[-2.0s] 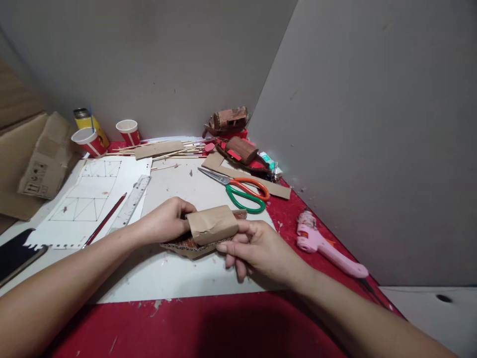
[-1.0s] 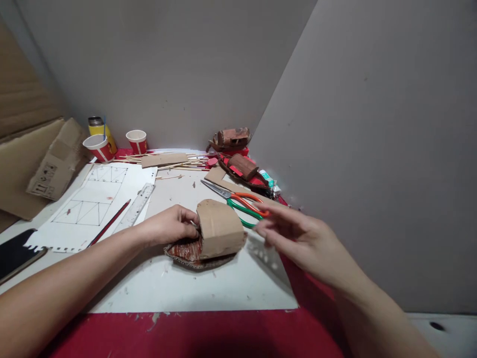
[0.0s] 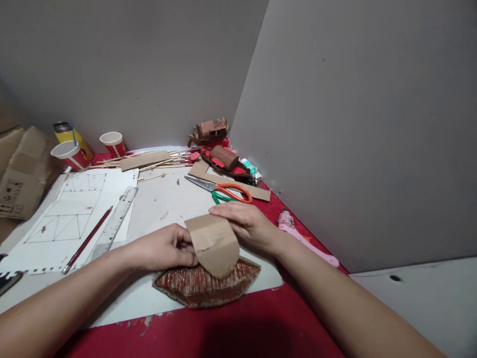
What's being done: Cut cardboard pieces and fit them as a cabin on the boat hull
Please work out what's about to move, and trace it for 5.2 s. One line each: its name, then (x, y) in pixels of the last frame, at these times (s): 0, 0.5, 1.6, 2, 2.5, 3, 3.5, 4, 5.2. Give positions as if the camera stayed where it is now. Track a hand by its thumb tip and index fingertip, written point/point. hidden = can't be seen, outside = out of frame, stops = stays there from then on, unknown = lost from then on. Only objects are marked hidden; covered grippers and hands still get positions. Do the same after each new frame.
curved plain cardboard cabin piece: (214, 244) (234, 204) (220, 253) (214, 262) (212, 258) (217, 257) (223, 252) (223, 211) (222, 219)
brown painted cardboard boat hull: (206, 281) (186, 249) (177, 259) (182, 258) (184, 252) (184, 251) (184, 250) (196, 216) (194, 215)
left hand: (207, 267)/(215, 264) (187, 215)/(183, 222) (177, 233)/(181, 236) (174, 238)/(181, 241) (170, 242)/(180, 238) (169, 240)/(178, 242) (175, 240)/(183, 238) (170, 185)/(193, 204) (187, 203)/(203, 197)
right hand: (220, 221)/(206, 215) (226, 212)/(225, 212) (209, 236)/(206, 232) (209, 243)/(202, 237) (205, 244)/(201, 239) (210, 242)/(203, 239) (212, 245)/(208, 240) (207, 228)/(216, 222) (199, 235)/(215, 231)

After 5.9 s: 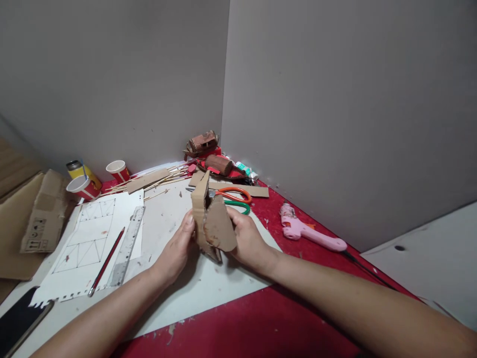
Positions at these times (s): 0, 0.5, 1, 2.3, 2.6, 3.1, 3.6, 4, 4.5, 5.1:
curved plain cardboard cabin piece: (219, 225) (205, 221) (191, 276) (233, 224) (232, 228) (226, 227) (221, 223) (220, 227) (227, 241) (224, 245)
brown painted cardboard boat hull: (204, 228) (208, 245) (203, 225) (204, 227) (209, 230) (212, 243) (204, 243) (200, 243) (201, 253) (200, 257)
right hand: (205, 237)/(213, 226) (206, 240)/(206, 227) (220, 248)/(212, 219) (241, 211)/(260, 217) (239, 215)/(255, 220) (229, 214)/(244, 217) (227, 208)/(219, 203) (240, 217)/(214, 211) (234, 233)/(219, 225) (229, 231)/(214, 234)

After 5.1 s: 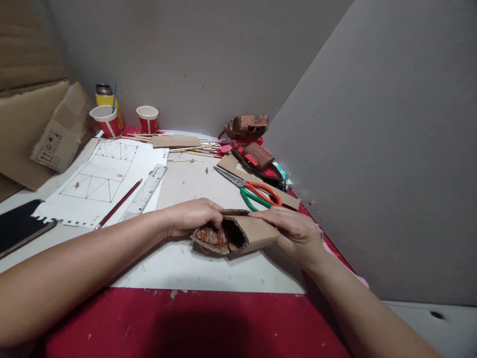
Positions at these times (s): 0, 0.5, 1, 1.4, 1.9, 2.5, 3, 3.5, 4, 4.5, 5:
curved plain cardboard cabin piece: (252, 234) (249, 234) (261, 232) (243, 222) (243, 217) (235, 229) (228, 226) (221, 224) (223, 224) (231, 225) (227, 226)
brown painted cardboard boat hull: (221, 236) (219, 240) (220, 239) (215, 240) (216, 238) (218, 246) (218, 242) (219, 240) (217, 244) stops
left hand: (218, 231)/(234, 229) (227, 235)/(245, 224) (228, 222)/(245, 221) (222, 223)/(234, 226) (218, 223)/(228, 227) (210, 223)/(229, 225) (203, 219)/(214, 220) (200, 219)/(206, 222) (204, 222)/(206, 225) (209, 222)/(215, 225) (211, 222)/(217, 226)
right hand: (261, 222)/(246, 219) (256, 221)/(242, 220) (293, 213)/(280, 225) (257, 234)/(261, 239) (255, 226)/(256, 230) (246, 241)/(252, 251) (243, 238)/(242, 247) (237, 251)/(231, 248) (241, 239)/(236, 231) (251, 237)/(258, 243) (244, 252)/(230, 237)

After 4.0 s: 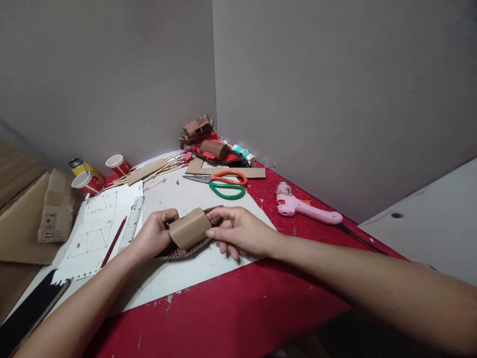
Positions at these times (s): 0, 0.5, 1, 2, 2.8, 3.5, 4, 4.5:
brown painted cardboard boat hull: (190, 246) (192, 246) (191, 245) (190, 232) (187, 245) stops
left hand: (175, 233)/(177, 235) (179, 231)/(185, 231) (180, 231)/(186, 231) (175, 225)/(188, 220) (173, 229)/(186, 230) (176, 238)/(188, 237) (179, 236)/(190, 234) (182, 233)/(191, 231)
right hand: (205, 233)/(203, 229) (213, 228)/(218, 230) (214, 243)/(201, 235) (212, 236)/(211, 245) (206, 239)/(210, 246) (207, 242)/(209, 244) (205, 235)/(205, 238) (207, 236)/(208, 239)

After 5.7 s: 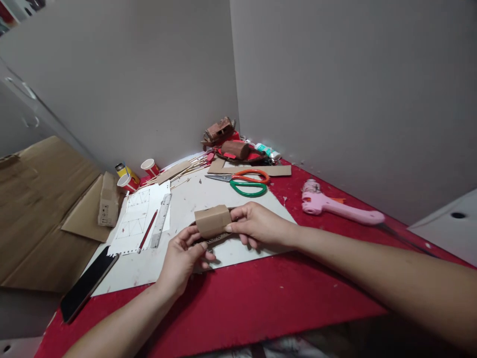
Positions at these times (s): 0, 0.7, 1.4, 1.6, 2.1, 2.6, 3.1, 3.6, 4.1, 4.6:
curved plain cardboard cabin piece: (213, 221) (211, 221) (209, 223) (210, 224) (222, 235) (237, 248) (227, 242) (223, 240) (218, 239) (217, 239)
brown painted cardboard boat hull: (213, 238) (211, 234) (217, 234) (220, 235) (225, 247) (218, 246) (227, 253) (222, 252) (223, 249) (222, 248)
left hand: (213, 242)/(205, 230) (214, 239)/(208, 228) (204, 239)/(201, 228) (205, 239)/(202, 228) (213, 249)/(212, 239) (210, 266)/(216, 266) (211, 259)/(209, 256) (206, 241)/(207, 258) (207, 241)/(204, 260) (202, 232)/(202, 258)
right hand: (226, 229)/(226, 233) (228, 232)/(231, 234) (237, 221)/(229, 211) (235, 225)/(229, 218) (244, 231)/(236, 233) (241, 239)/(236, 243) (244, 240)/(239, 242) (241, 236)/(236, 239) (232, 234)/(208, 219) (237, 231)/(210, 227)

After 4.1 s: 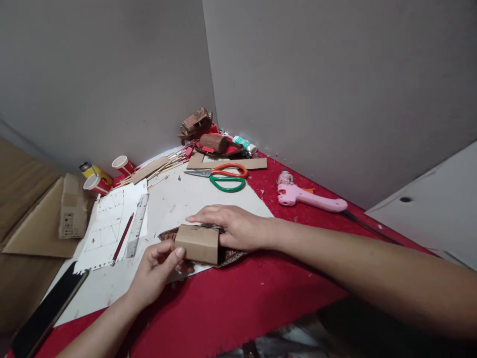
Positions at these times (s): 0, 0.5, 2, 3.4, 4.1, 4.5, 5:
curved plain cardboard cabin piece: (198, 244) (197, 243) (198, 241) (201, 238) (200, 236) (197, 237) (170, 226)
brown painted cardboard boat hull: (203, 255) (202, 253) (206, 251) (207, 252) (207, 251) (203, 251) (187, 241)
left hand: (185, 248)/(183, 269) (179, 239)/(181, 267) (193, 261)/(194, 249) (188, 256)/(185, 239) (187, 258)/(181, 221) (182, 257)/(176, 221) (164, 239)/(156, 208)
right hand: (212, 236)/(186, 223) (217, 232)/(189, 231) (210, 235)/(185, 232) (218, 237)/(210, 239) (212, 240)/(209, 240) (208, 239)/(205, 236) (206, 233)/(194, 220)

